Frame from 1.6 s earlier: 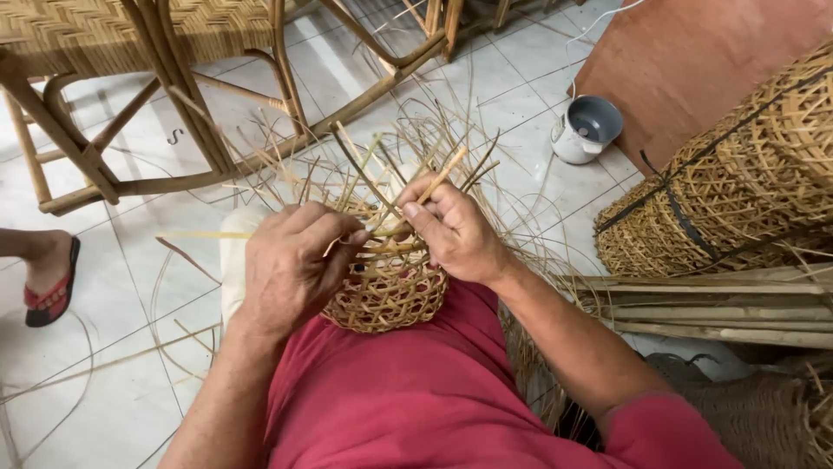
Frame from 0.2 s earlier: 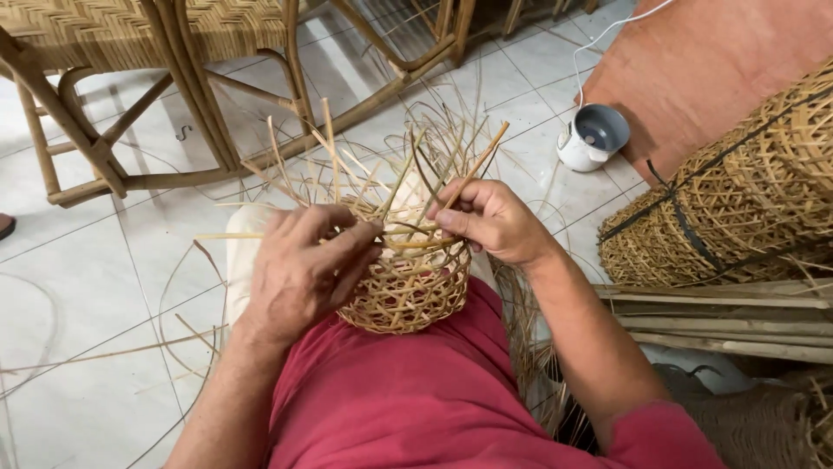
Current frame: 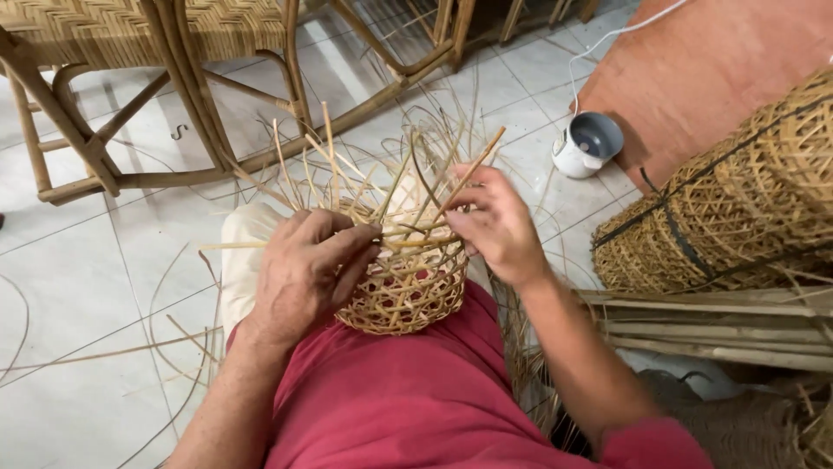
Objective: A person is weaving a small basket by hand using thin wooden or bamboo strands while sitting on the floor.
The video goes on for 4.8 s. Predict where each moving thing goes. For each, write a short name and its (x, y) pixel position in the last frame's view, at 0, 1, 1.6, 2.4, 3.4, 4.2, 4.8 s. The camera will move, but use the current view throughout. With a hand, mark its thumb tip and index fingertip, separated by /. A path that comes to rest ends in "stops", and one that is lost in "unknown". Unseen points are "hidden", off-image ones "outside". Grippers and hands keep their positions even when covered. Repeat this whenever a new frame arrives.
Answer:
small woven rattan basket: (400, 271) (387, 284) (399, 281) (403, 285) (407, 278) (404, 281) (405, 289)
left hand: (374, 249)/(372, 244) (369, 263)/(363, 255) (373, 262)/(372, 255) (377, 270)/(376, 264) (219, 281)/(218, 291) (238, 273)/(220, 240) (409, 223)/(397, 234)
right hand: (453, 214)/(462, 180) (416, 278)/(402, 243) (410, 262)/(415, 247) (422, 251)/(414, 240) (433, 261)/(438, 245) (417, 263)/(426, 244) (414, 267)/(414, 244)

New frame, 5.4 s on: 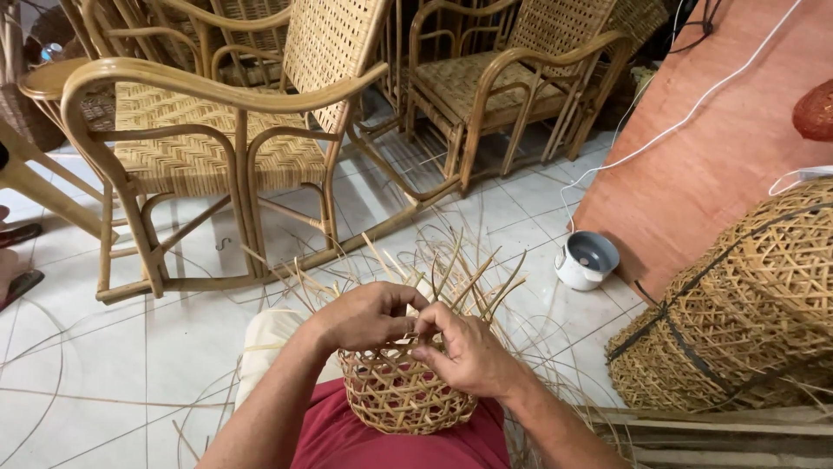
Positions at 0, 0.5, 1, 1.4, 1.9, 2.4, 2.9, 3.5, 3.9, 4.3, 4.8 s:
left hand: (430, 328)/(431, 328) (422, 324)/(414, 324) (407, 348)/(403, 346) (409, 338)/(411, 325) (408, 341)/(398, 338) (409, 343)/(400, 339) (415, 321)/(404, 333) (401, 318)/(396, 337) (405, 326)/(398, 346) (368, 340)/(366, 328) (387, 343)/(383, 333)
right hand: (418, 352)/(423, 337) (416, 351)/(419, 329) (424, 333)/(417, 330) (421, 328)/(418, 334) (414, 313)/(427, 345) (423, 309)/(431, 342) (432, 330)/(410, 311) (450, 343)/(442, 320) (436, 354)/(434, 328) (438, 366)/(437, 332) (454, 354)/(438, 332)

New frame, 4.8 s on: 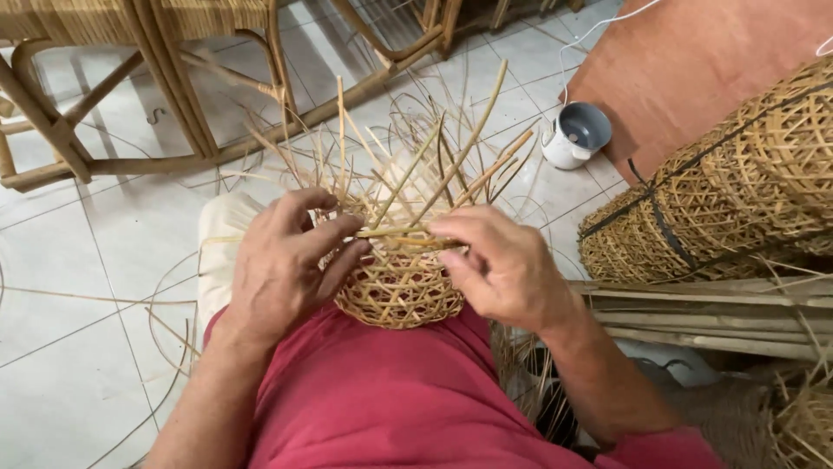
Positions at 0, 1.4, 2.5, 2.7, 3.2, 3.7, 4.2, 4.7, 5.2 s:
small woven rattan basket: (398, 267) (369, 276) stops
left hand: (361, 243)/(356, 231) (357, 249)/(352, 241) (346, 254)/(344, 251) (346, 254)/(346, 249) (343, 249)/(341, 241) (347, 251)/(344, 248) (349, 255)/(347, 247) (349, 250)/(337, 241) (353, 247)/(357, 236)
right hand: (444, 255)/(425, 230) (401, 252)/(388, 230) (396, 258)/(379, 236) (394, 259)/(379, 236) (391, 261)/(374, 218) (395, 258)/(380, 233) (394, 256)/(383, 244) (383, 243)/(371, 232) (379, 247)/(378, 242)

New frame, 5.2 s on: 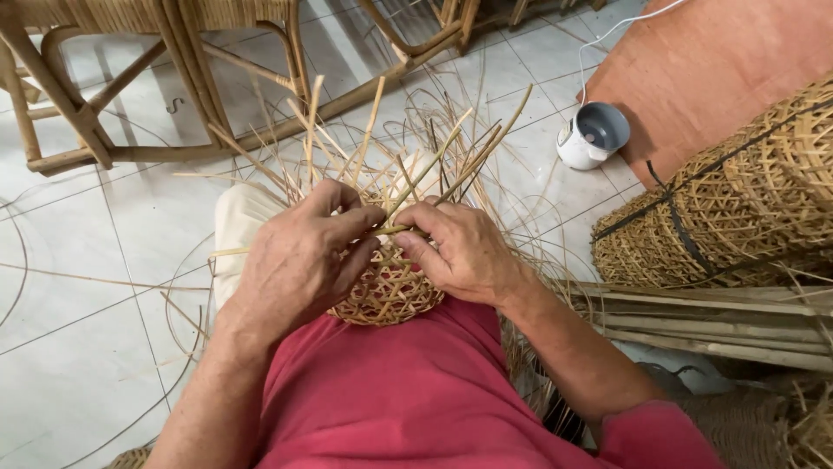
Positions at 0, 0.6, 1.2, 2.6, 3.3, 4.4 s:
left hand: (374, 237)/(378, 226) (372, 233)/(370, 216) (369, 203)/(371, 211) (348, 237)/(353, 225) (354, 223)/(350, 221) (370, 225)/(367, 221)
right hand: (399, 238)/(398, 233) (395, 239)/(386, 237) (397, 234)/(387, 235) (415, 249)/(402, 224) (390, 239)/(401, 215) (389, 237)/(379, 222)

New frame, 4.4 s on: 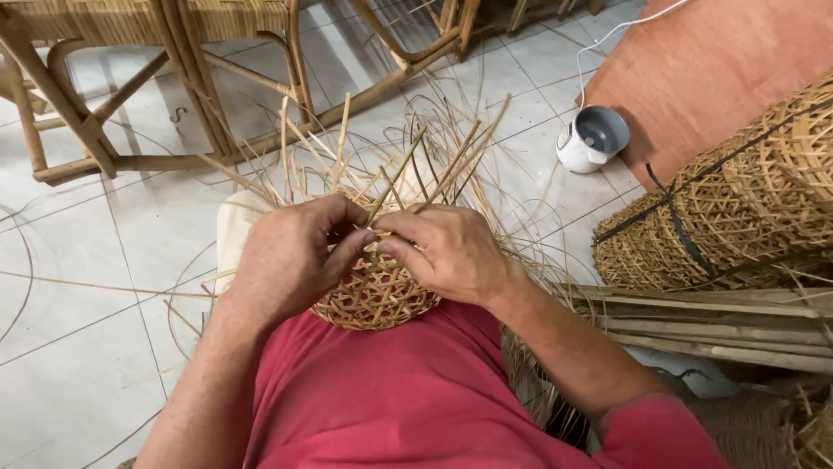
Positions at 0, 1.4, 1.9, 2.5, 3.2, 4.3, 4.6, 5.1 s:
left hand: (367, 230)/(365, 227) (380, 219)/(385, 198) (347, 210)/(322, 218) (350, 248)/(354, 226) (347, 267)/(331, 264) (351, 207)/(330, 216) (380, 229)/(361, 228) (393, 234)/(380, 160)
right hand: (387, 242)/(377, 227) (391, 236)/(417, 248) (383, 240)/(397, 240) (382, 246)/(382, 239) stops

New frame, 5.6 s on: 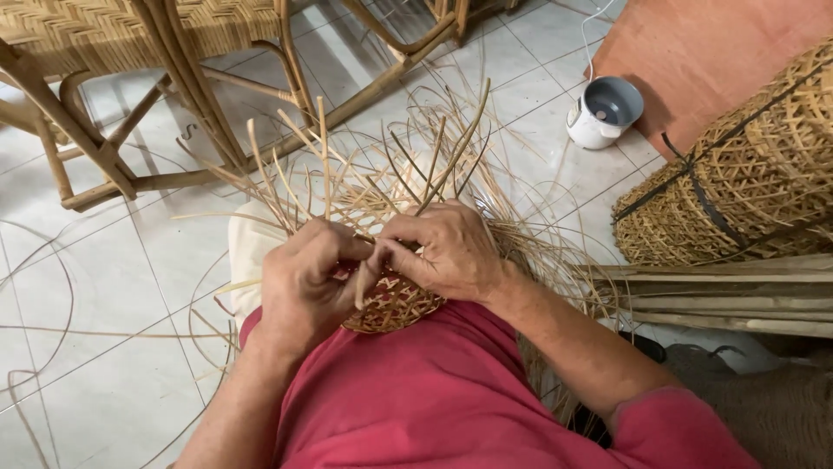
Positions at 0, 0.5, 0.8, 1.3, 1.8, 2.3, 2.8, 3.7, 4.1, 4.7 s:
small woven rattan basket: (387, 272) (384, 271) (385, 270) (382, 270) (383, 269) (377, 262) (395, 227) stops
left hand: (385, 262)/(369, 256) (364, 251)/(365, 237) (368, 244)/(375, 241) (365, 246)/(362, 243) (368, 250)/(359, 244) (374, 293)/(352, 294) (410, 321)/(419, 311) (409, 296)/(408, 292) (402, 283)/(398, 290) (401, 288)/(397, 293)
right hand: (376, 242)/(374, 244) (385, 243)/(378, 242) (389, 243)/(375, 236) (388, 245)/(375, 235) (397, 255)/(389, 228) (476, 244)/(481, 233) (453, 243)/(456, 164) (458, 240)/(451, 187) (463, 243)/(448, 186) (464, 244)/(446, 188)

